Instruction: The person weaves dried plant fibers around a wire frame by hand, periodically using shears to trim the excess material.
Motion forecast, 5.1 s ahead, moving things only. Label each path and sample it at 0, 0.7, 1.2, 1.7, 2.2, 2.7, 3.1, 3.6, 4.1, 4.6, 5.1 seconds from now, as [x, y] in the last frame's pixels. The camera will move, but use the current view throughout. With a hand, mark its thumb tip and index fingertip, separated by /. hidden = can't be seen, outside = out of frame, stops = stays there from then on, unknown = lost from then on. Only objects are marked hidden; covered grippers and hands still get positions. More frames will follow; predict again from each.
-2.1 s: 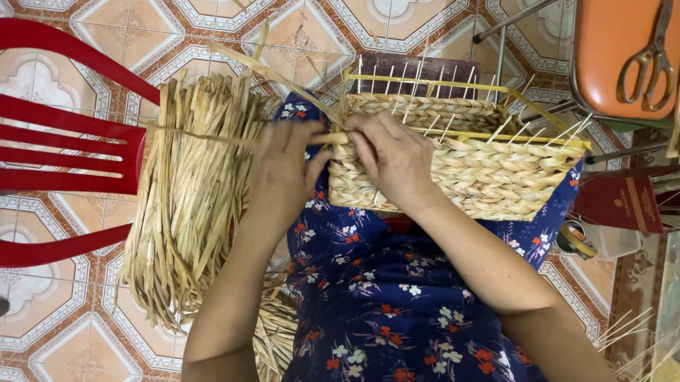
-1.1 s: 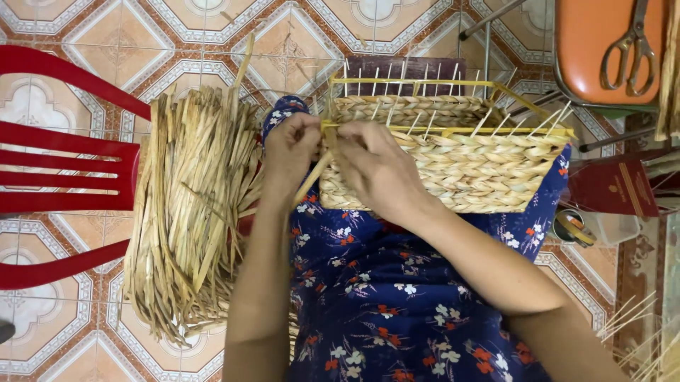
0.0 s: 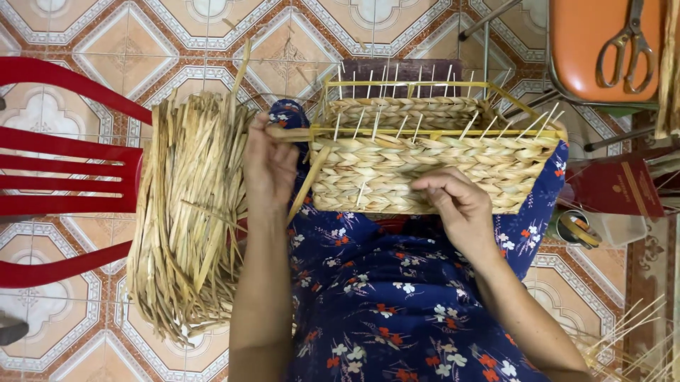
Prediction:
woven basket with yellow wire frame: [430, 152] [427, 151] [422, 153] [437, 148] [402, 188] [445, 186] [459, 196] [441, 190] [452, 193] [447, 192] [452, 194]
left hand: [246, 128]/[259, 122] [199, 160]/[204, 146] [299, 160]/[292, 137] [312, 142]/[308, 145] [312, 141]/[312, 105] [396, 213]/[365, 157] [445, 198]/[452, 175] [532, 191]/[528, 173] [480, 199]/[474, 184] [435, 209]/[462, 187] [461, 200]/[472, 186]
right hand: [430, 187]/[417, 184] [319, 128]/[305, 97] [318, 141]/[300, 107] [310, 138]/[315, 132] [517, 172]/[511, 162] [538, 196]/[545, 178] [521, 197]/[534, 187] [542, 190]/[549, 186] [527, 193]/[530, 189] [576, 193]/[570, 186] [513, 190]/[527, 183]

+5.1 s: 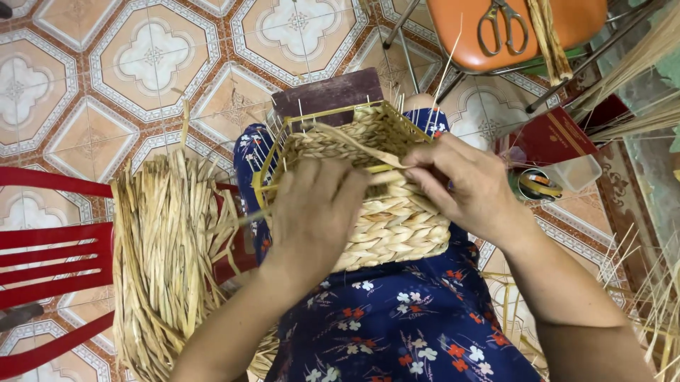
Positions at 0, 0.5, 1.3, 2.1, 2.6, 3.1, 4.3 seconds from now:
left hand: [360, 191]/[363, 177] [390, 178]/[392, 151] [406, 190]/[407, 166] [334, 189]/[325, 192] [345, 207]/[338, 202] [393, 204]/[376, 198] [378, 208]/[379, 187]
right hand: [408, 170]/[414, 161] [411, 197]/[415, 164] [415, 162]/[389, 162] [434, 172]/[411, 136] [404, 190]/[404, 133] [437, 167]/[431, 159] [407, 244]/[404, 233]

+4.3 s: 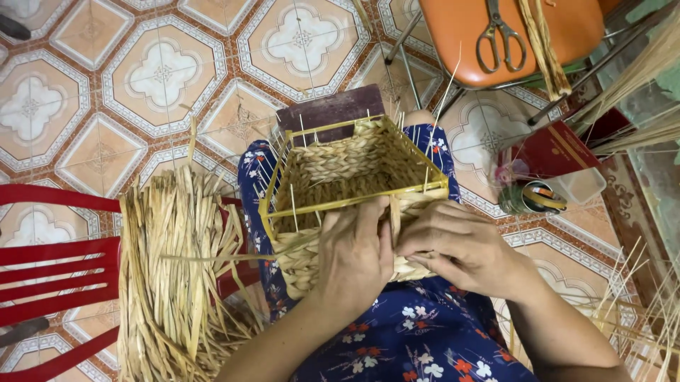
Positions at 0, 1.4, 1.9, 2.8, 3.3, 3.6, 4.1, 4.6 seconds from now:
left hand: [379, 221]/[380, 200] [390, 216]/[394, 200] [389, 223]/[397, 196] [397, 223]/[410, 195] [403, 221]/[414, 200] [416, 207]/[414, 194] [416, 210]/[415, 190] [417, 211]/[416, 201]
right hand: [407, 257]/[404, 246] [425, 161]/[409, 148] [479, 25]/[472, 25] [411, 173]/[400, 167] [412, 186]/[404, 181] [415, 182]/[398, 173] [417, 184]/[406, 188] [414, 187]/[406, 190]

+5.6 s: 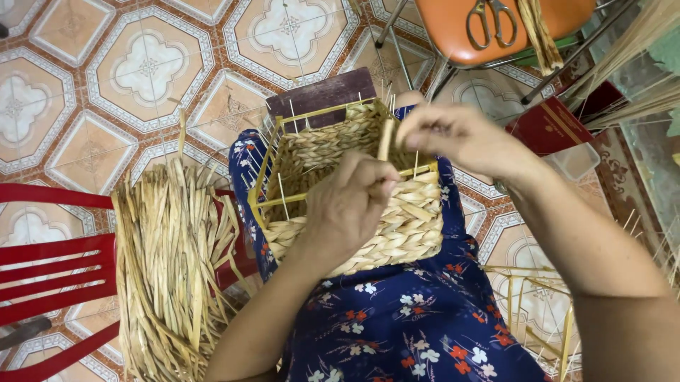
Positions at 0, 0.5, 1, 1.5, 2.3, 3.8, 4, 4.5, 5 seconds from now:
woven basket with yellow wire frame: [347, 188] [348, 187] [349, 189] [351, 189] [348, 185] [354, 198] [357, 193] [362, 192] [352, 196]
long dried fiber strand: hidden hidden hidden hidden hidden hidden hidden [133, 263] [138, 211]
left hand: [398, 184]/[391, 173] [390, 189]/[383, 171] [381, 183]/[387, 173] [404, 181]/[410, 165] [423, 180]/[430, 168] [122, 227]/[127, 223] [125, 260]/[130, 257] [144, 266]/[137, 268] [139, 235]/[155, 236]
right hand: [409, 163]/[402, 169] [422, 165]/[420, 171] [670, 87]/[591, 102] [472, 174]/[459, 156] [459, 175]/[464, 168] [437, 206]/[437, 197] [440, 206]/[438, 197] [443, 200]/[439, 193] [447, 192]/[446, 188]

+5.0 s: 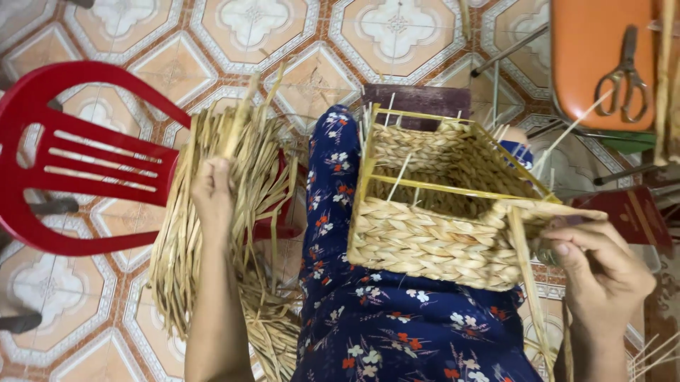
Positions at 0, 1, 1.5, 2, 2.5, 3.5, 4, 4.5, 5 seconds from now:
woven basket with yellow wire frame: [446, 207] [472, 188] [467, 194] [466, 195] [467, 194] [469, 198] [471, 195] [470, 197] [456, 196]
long dried fiber strand: [229, 140] [418, 238] [593, 330] [582, 349] [583, 244] [572, 271] [572, 276] [562, 271] hidden
left hand: [222, 162]/[234, 168] [511, 207]/[522, 187] [522, 221]/[525, 211] [513, 233]/[522, 225] [527, 215]/[526, 209] [528, 247]/[543, 230] [514, 251]/[543, 237] [517, 257]/[545, 245] [520, 256]/[549, 238]

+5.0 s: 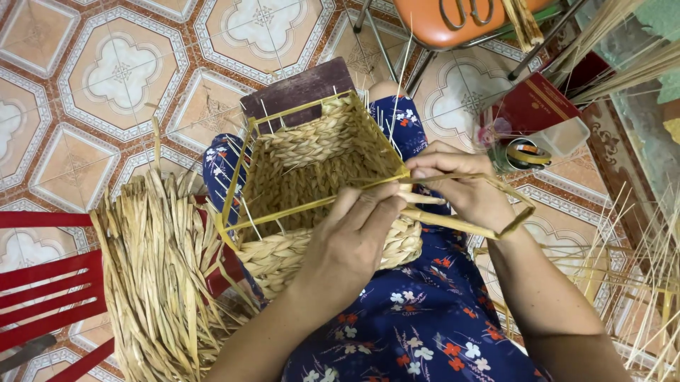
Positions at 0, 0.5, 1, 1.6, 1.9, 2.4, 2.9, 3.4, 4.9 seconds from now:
woven basket with yellow wire frame: [322, 191] [324, 190] [324, 187] [320, 190] [323, 196] [326, 215] [324, 219] [323, 222] [335, 203]
long dried fiber strand: hidden hidden hidden [437, 225] [437, 226] [439, 231] [432, 239] [435, 248] [551, 175]
left hand: [390, 223]/[400, 197] [393, 224]/[400, 208] [399, 222]/[399, 208] [408, 223]/[398, 208] [407, 222]/[399, 208] [404, 223]/[399, 202] [388, 226]/[395, 202] [399, 229]/[386, 214] [398, 181]/[411, 142]
right hand: [418, 180]/[407, 167] [412, 183]/[407, 179] [412, 175]/[402, 176] [444, 121]/[445, 126] [413, 126]/[414, 126] [404, 106]/[408, 108] [411, 155]/[407, 125] [417, 149]/[411, 145] [437, 167]/[434, 156]

